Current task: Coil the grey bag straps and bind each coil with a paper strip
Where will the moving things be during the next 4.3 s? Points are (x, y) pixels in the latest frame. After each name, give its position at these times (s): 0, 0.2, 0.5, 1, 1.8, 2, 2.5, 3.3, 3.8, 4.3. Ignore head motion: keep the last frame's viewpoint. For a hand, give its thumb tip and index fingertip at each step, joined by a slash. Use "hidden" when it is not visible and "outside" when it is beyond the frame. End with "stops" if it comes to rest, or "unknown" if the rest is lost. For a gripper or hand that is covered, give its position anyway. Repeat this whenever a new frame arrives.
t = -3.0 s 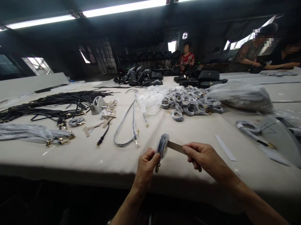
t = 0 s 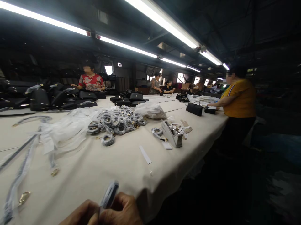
grey bag strap with gold clasps: (109, 197) (109, 197) (114, 192) (122, 187) (126, 174) (126, 174) (127, 173) (110, 182) (107, 174) (119, 104)
brown and white paper strip: hidden hidden (107, 201) (116, 196) (121, 180) (121, 180) (124, 178) (108, 189) (104, 184) hidden
right hand: (96, 220)/(103, 208) (98, 212)/(99, 212) (110, 198)/(106, 199) (118, 194)/(115, 196) (179, 128)/(179, 131) (181, 134)/(182, 135) (154, 169)/(155, 171) (110, 187)/(113, 185) (104, 180)/(113, 164) (122, 114)/(124, 118)

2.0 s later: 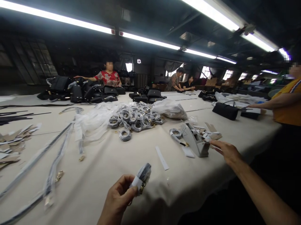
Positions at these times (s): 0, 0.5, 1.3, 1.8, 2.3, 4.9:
grey bag strap with gold clasps: (142, 177) (143, 176) (126, 182) (123, 170) (137, 100) hidden
brown and white paper strip: (137, 182) (139, 181) (123, 189) (120, 180) hidden hidden
left hand: (141, 183)/(138, 183) (140, 185)/(139, 182) (125, 196)/(123, 192) (121, 188)/(122, 180) (66, 182)/(69, 172) unknown
right hand: (209, 141)/(210, 142) (174, 180)/(175, 181) (126, 188)/(129, 185) (120, 178)/(130, 161) (140, 110)/(142, 114) unknown

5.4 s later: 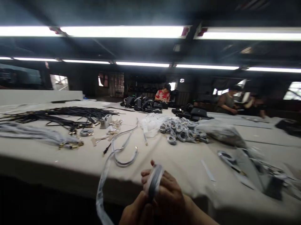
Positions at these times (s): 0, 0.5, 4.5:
grey bag strap with gold clasps: (153, 184) (169, 199) (194, 178)
right hand: (151, 197)/(144, 189) (171, 213)/(170, 210) (199, 186)/(204, 193)

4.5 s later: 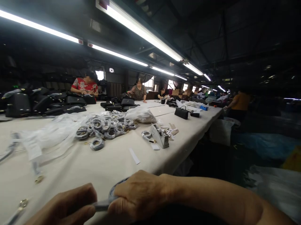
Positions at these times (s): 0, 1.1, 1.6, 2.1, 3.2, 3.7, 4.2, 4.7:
grey bag strap with gold clasps: (113, 195) (95, 163) (98, 177) (98, 220) (101, 205) (97, 206) (96, 202) (89, 192)
right hand: (107, 219)/(120, 212) (92, 157)/(85, 163) (89, 207)/(99, 193) outside (107, 172)/(100, 199) (101, 176)/(96, 200) (91, 177)/(84, 196) (86, 183)/(85, 175)

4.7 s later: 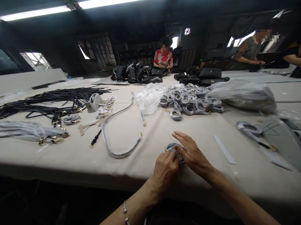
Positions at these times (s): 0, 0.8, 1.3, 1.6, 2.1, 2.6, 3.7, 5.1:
grey bag strap with gold clasps: (175, 152) (177, 155) (180, 153) (179, 152) (176, 148) (170, 144) (178, 154) (181, 154)
brown and white paper strip: hidden hidden hidden hidden (224, 143) (186, 153) (169, 152) (179, 157)
white paper strip: (224, 149) (224, 149) (224, 149) (219, 143) (226, 140) (230, 148) stops
left hand: (175, 161)/(178, 162) (172, 159)/(174, 162) (171, 160)/(176, 161) (171, 159)/(176, 160) (171, 155)/(174, 157) (165, 147)/(166, 153) (175, 164)/(171, 156) (176, 169)/(183, 161)
right hand: (175, 145)/(172, 137) (172, 146)/(169, 137) (218, 147)/(222, 149) (219, 151)/(224, 151) (238, 147)/(244, 151) (196, 152)/(197, 155) (175, 162)/(173, 160) (186, 165)/(183, 166)

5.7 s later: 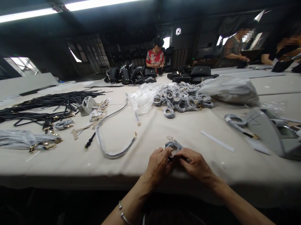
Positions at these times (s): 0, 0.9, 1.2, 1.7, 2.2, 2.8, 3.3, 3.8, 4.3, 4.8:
grey bag strap with gold clasps: (173, 148) (177, 158) (179, 157) (178, 154) (178, 166) (186, 152) (190, 148) (195, 148) (184, 147) (182, 147)
brown and white paper strip: (170, 155) (176, 150) (178, 154) (176, 148) (180, 160) (179, 150) (182, 147) (186, 147) (179, 151) (177, 151)
left hand: (171, 163)/(174, 154) (178, 166)/(177, 156) (180, 163)/(179, 153) (181, 162)/(179, 161) (179, 162)/(180, 160) (182, 150)/(178, 151) (186, 146)/(181, 147) (189, 148)/(184, 149) (184, 151)/(179, 152) (176, 151)/(176, 154)
right hand: (178, 158)/(173, 159) (186, 161)/(188, 168) (187, 158)/(184, 162) (183, 156)/(182, 159) (186, 165)/(177, 158) outside outside unknown

